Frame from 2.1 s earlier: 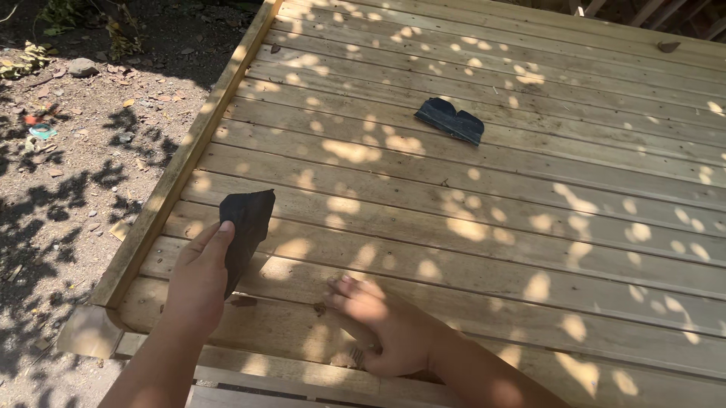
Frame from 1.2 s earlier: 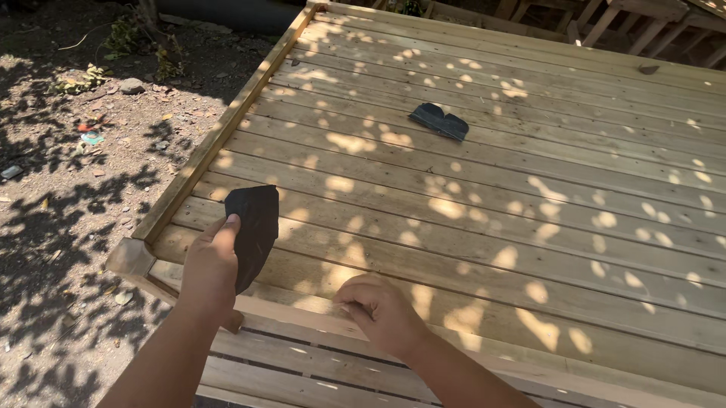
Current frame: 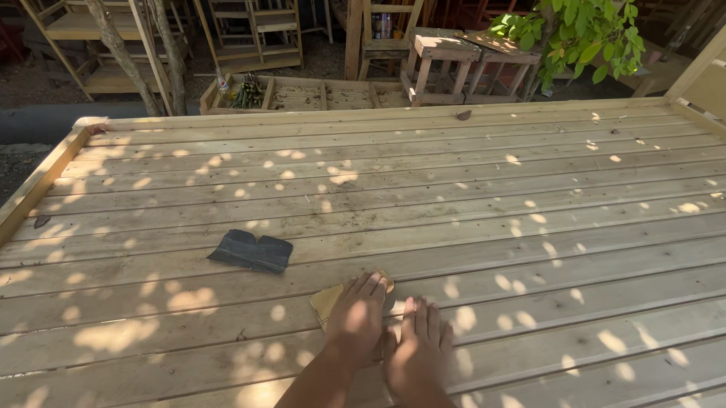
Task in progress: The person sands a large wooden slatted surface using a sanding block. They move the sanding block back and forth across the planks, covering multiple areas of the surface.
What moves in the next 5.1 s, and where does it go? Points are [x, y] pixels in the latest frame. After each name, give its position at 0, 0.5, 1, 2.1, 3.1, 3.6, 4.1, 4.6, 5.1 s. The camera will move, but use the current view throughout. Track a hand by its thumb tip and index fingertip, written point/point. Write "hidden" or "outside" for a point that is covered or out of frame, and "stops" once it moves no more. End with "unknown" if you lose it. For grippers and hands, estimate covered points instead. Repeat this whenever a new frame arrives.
black sandpaper with yellow backing: [346, 301] [205, 303] [351, 285] [185, 306] [216, 313] [234, 300] [362, 280] [248, 300] [220, 300]
creased dark gray sandpaper sheet: [252, 250] [208, 236] [172, 227] stops
left hand: [379, 297]/[385, 277] [244, 290]/[245, 270] [384, 282]/[391, 270] [213, 301]/[227, 291] [239, 327]/[255, 310] [254, 322]/[272, 308] [389, 304]/[398, 294] [273, 323]/[290, 306] [239, 324]/[257, 307]
right hand: [388, 329]/[412, 297] [365, 315]/[393, 285] [377, 313]/[396, 285] [374, 310]/[395, 283] [316, 346]/[321, 307] [384, 317]/[404, 293] stops

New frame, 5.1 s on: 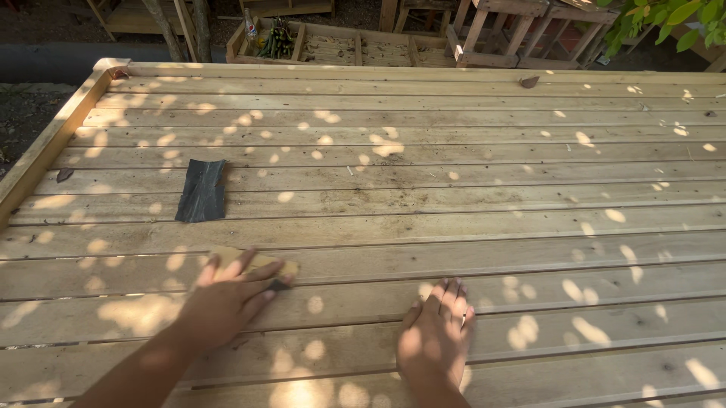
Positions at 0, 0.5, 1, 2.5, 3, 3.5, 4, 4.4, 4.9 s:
black sandpaper with yellow backing: [250, 270] [386, 233] [383, 249] [347, 253] [204, 288] [202, 301] [232, 294] [387, 270] [134, 283]
left hand: [269, 297]/[287, 279] [412, 257]/[424, 242] [410, 271]/[424, 257] [372, 278]/[383, 260] [245, 295]/[250, 270] [247, 299]/[254, 275] [278, 301]/[287, 276] [420, 299]/[433, 282] [129, 274]/[143, 276]
right hand: [418, 305]/[446, 281] [415, 307]/[444, 283] [414, 309]/[443, 285] [424, 301]/[452, 278] [427, 299]/[454, 275] [429, 298]/[455, 275] [419, 300]/[448, 278] [434, 312]/[470, 277] [397, 295]/[427, 265]

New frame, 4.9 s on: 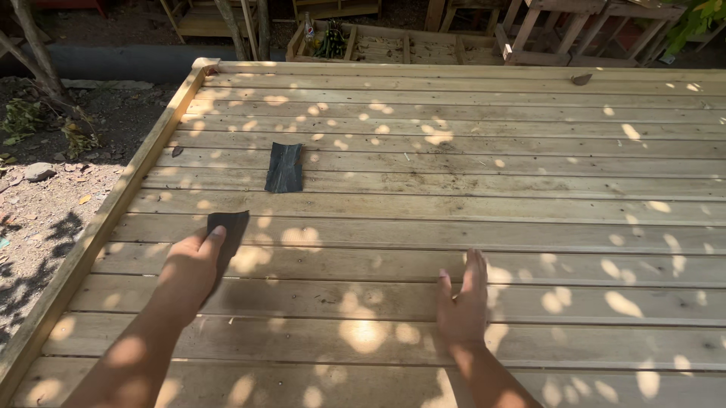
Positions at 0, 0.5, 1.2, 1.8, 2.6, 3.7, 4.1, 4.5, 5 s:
black sandpaper with yellow backing: [225, 244] [386, 273] [398, 284] [415, 277] [343, 273] [474, 272] [392, 279] [461, 278] [349, 279]
left hand: [223, 235]/[230, 239] [345, 255]/[364, 255] [373, 301]/[377, 282] [375, 299]/[377, 281] [278, 281]/[267, 261] [288, 279]/[280, 258] [289, 278]/[282, 257] [291, 276]/[284, 256] [270, 279]/[273, 260]
right hand: [444, 271]/[473, 246] [396, 293]/[384, 288] [412, 295]/[417, 279] [451, 296]/[423, 262] [338, 292]/[323, 264] [473, 290]/[473, 278] [398, 283]/[392, 273] [464, 278]/[459, 272] [370, 293]/[352, 272]

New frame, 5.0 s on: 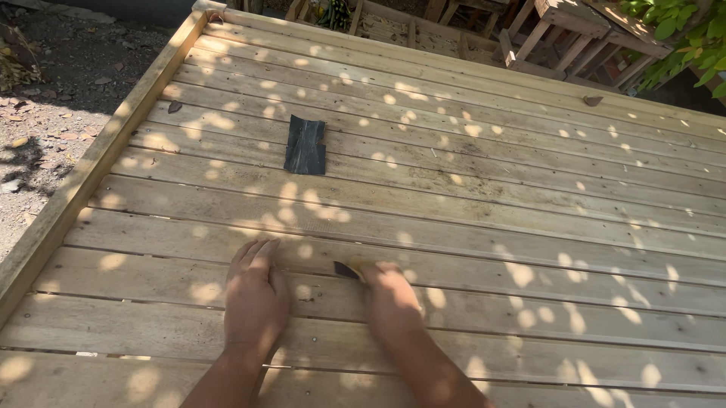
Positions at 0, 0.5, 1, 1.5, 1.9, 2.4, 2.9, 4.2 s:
black sandpaper with yellow backing: [354, 272] [309, 266] [428, 278] [398, 275] [466, 285] [434, 277] [324, 277] [494, 317]
left hand: [273, 266]/[276, 245] [274, 269]/[278, 247] [277, 264]/[279, 244] [269, 263]/[271, 244] [277, 262]/[276, 244] [277, 265]/[276, 247] [273, 262]/[273, 248] [214, 274]/[200, 243]
right hand: [376, 289]/[358, 265] [329, 284]/[317, 266] [437, 283]/[433, 278] [414, 292]/[404, 267] [452, 294]/[454, 259] [426, 285]/[423, 260] [304, 287]/[303, 258] [473, 298]/[477, 275]

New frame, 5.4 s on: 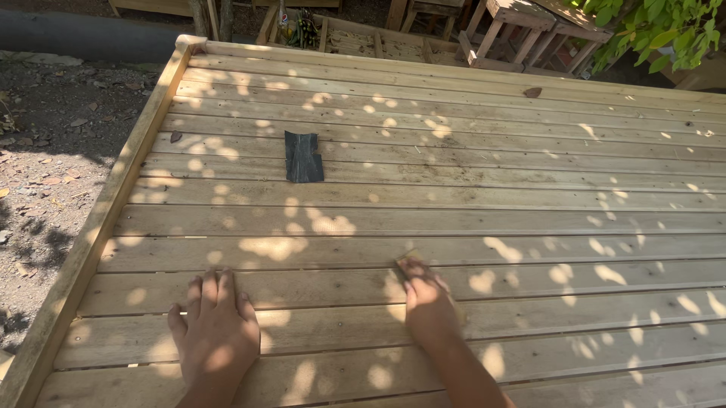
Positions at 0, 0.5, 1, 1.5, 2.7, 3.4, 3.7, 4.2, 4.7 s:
black sandpaper with yellow backing: [420, 281] [372, 284] [355, 285] [500, 292] [367, 292] [377, 292] [391, 292] [352, 294] [498, 290]
left hand: [241, 299]/[222, 271] [243, 300]/[224, 269] [243, 300]/[223, 268] [237, 300]/[219, 269] [217, 297]/[202, 269] stops
right hand: [413, 285]/[406, 267] [355, 289]/[349, 268] [340, 290]/[335, 270] [506, 308]/[500, 295] [359, 303]/[349, 297] [371, 307]/[361, 298] [383, 307]/[375, 298] [339, 309]/[335, 305] [493, 297]/[489, 291]

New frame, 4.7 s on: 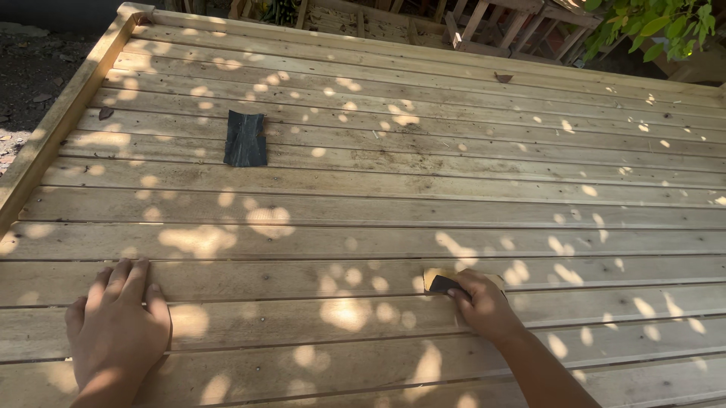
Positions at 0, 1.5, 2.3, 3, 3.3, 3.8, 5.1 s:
black sandpaper with yellow backing: [456, 282] [291, 282] [318, 281] [283, 276] [400, 269] [346, 283] [247, 322]
left hand: [153, 289]/[140, 256] [164, 292]/[148, 261] [283, 325]/[289, 265] [305, 298]/[309, 270] [416, 302]/[425, 284] [355, 324]/[372, 299] [256, 369]/[284, 344]
right hand: [450, 289]/[447, 283] [265, 303]/[255, 281] [320, 294]/[324, 255] [450, 278]/[449, 257] [461, 277]/[461, 253] [448, 279]/[451, 256] [452, 306]/[467, 285]

